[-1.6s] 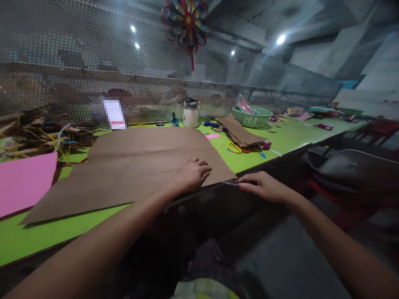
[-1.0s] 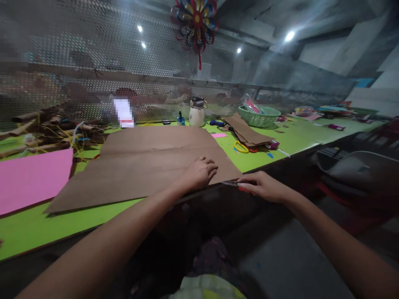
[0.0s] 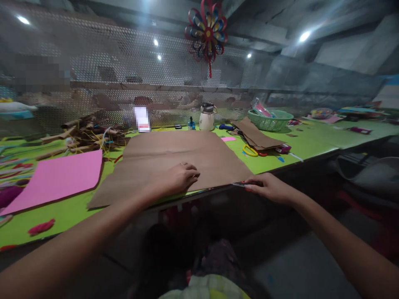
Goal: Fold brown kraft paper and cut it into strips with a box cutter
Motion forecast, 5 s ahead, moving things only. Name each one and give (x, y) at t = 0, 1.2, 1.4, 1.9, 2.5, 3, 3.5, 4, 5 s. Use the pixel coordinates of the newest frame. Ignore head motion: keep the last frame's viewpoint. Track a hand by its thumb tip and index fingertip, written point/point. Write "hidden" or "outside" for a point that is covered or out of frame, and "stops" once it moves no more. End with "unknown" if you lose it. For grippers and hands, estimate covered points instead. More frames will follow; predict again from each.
large brown kraft paper sheet: (173, 163) (170, 163) (171, 165) (177, 166) (182, 167) (182, 167) (183, 167) stops
red and black box cutter: (249, 186) (223, 192) (217, 195) (229, 193) (225, 195) (222, 197) (213, 199) (195, 206) (175, 217)
left hand: (199, 178)/(201, 177) (198, 179)/(201, 177) (198, 179)/(201, 177) (210, 178)/(207, 181) (172, 187)/(179, 183) (172, 187)/(179, 184) (172, 187)/(178, 185) stops
right hand: (245, 187)/(243, 189) (222, 194)/(219, 196) (215, 196)/(215, 199) (228, 196)/(227, 197) (221, 197)/(220, 198) (220, 199)/(218, 199) (211, 202)/(209, 203) (192, 209)/(191, 210) (171, 219)/(173, 221)

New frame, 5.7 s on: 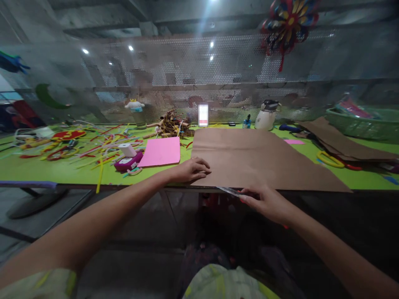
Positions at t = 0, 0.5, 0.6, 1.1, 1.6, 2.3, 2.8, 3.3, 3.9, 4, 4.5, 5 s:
large brown kraft paper sheet: (252, 159) (251, 159) (251, 159) (251, 159) (251, 159) (252, 160) (251, 159) (252, 159) (252, 159) (252, 159) (252, 159) (241, 157)
red and black box cutter: (244, 198) (251, 201) (251, 201) (249, 200) (244, 199) (237, 201) (224, 200) (215, 200) (213, 199) (211, 199) (199, 207) (281, 157)
left hand: (206, 176)/(212, 174) (212, 180)/(217, 178) (211, 180)/(215, 178) (206, 180)/(212, 177) (206, 180)/(212, 176) (206, 180)/(212, 175) (206, 180)/(212, 176) (206, 181)/(212, 175) (206, 181)/(212, 176) (206, 181)/(212, 175) (206, 180)/(212, 176) (213, 182)/(210, 169)
right hand: (240, 197)/(238, 201) (248, 200)/(246, 205) (247, 201)/(244, 206) (246, 200)/(242, 202) (239, 196)/(237, 203) (233, 199)/(229, 202) (221, 199)/(220, 204) (213, 199)/(211, 204) (211, 199)/(209, 204) (209, 199)/(208, 204) (200, 208)/(199, 208) (276, 157)/(272, 160)

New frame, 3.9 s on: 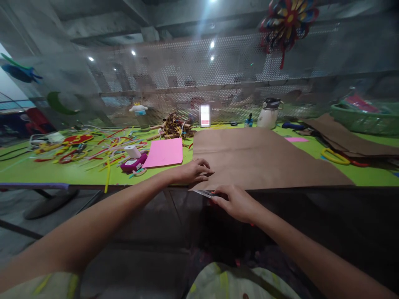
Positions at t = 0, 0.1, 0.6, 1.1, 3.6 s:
large brown kraft paper sheet: (253, 158) (253, 157) (253, 158) (242, 155) (239, 160)
red and black box cutter: (215, 198) (214, 197) (202, 205) (283, 155) (258, 141)
left hand: (208, 180)/(214, 175) (208, 180)/(214, 174) (208, 179)/(214, 175) (215, 181)/(212, 168) (207, 165)/(207, 161)
right hand: (213, 197)/(212, 202) (211, 197)/(211, 202) (203, 206)/(201, 206) (278, 155)/(274, 158) (324, 120)/(325, 121)

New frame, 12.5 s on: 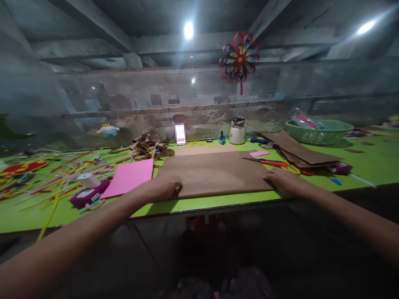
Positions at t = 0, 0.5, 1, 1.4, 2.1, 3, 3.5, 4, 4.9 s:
left hand: (177, 190)/(177, 192) (188, 191)/(177, 194) (189, 190)/(186, 190) (204, 196)/(204, 196) (222, 215)/(214, 199) (188, 215)/(176, 201) (146, 202)/(152, 203) (151, 198)/(157, 198) (137, 185)/(145, 181)
right hand: (268, 182)/(266, 185) (253, 186)/(260, 186) (249, 187)/(259, 188) (236, 188)/(236, 188) (223, 221)/(215, 197) (283, 203)/(280, 186) (279, 202)/(277, 188) (271, 199)/(269, 189) (271, 200)/(270, 188)

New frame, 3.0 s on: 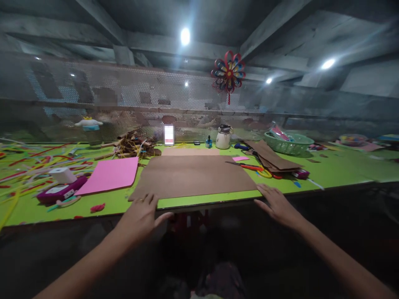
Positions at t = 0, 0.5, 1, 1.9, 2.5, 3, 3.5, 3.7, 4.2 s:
large brown kraft paper sheet: (195, 175) (196, 175) (195, 173) (193, 172) (181, 175) stops
red and black box cutter: (245, 166) (245, 166) (245, 166) (245, 166) (245, 166) (239, 165) (244, 164) (247, 172) (266, 191)
left hand: (171, 212)/(160, 200) (129, 200)/(134, 202) (134, 197)/(140, 197) (121, 182)/(129, 179) (102, 200)/(118, 194) (193, 177)/(193, 179) (220, 181)/(217, 175) (218, 182)/(218, 172) (220, 178)/(221, 175)
right hand: (256, 202)/(255, 187) (254, 201)/(253, 190) (247, 199)/(247, 190) (247, 200)/(248, 190) (242, 203)/(242, 192) (242, 167)/(241, 162) (245, 168)/(242, 165) (252, 176)/(248, 174) (271, 195)/(262, 192)

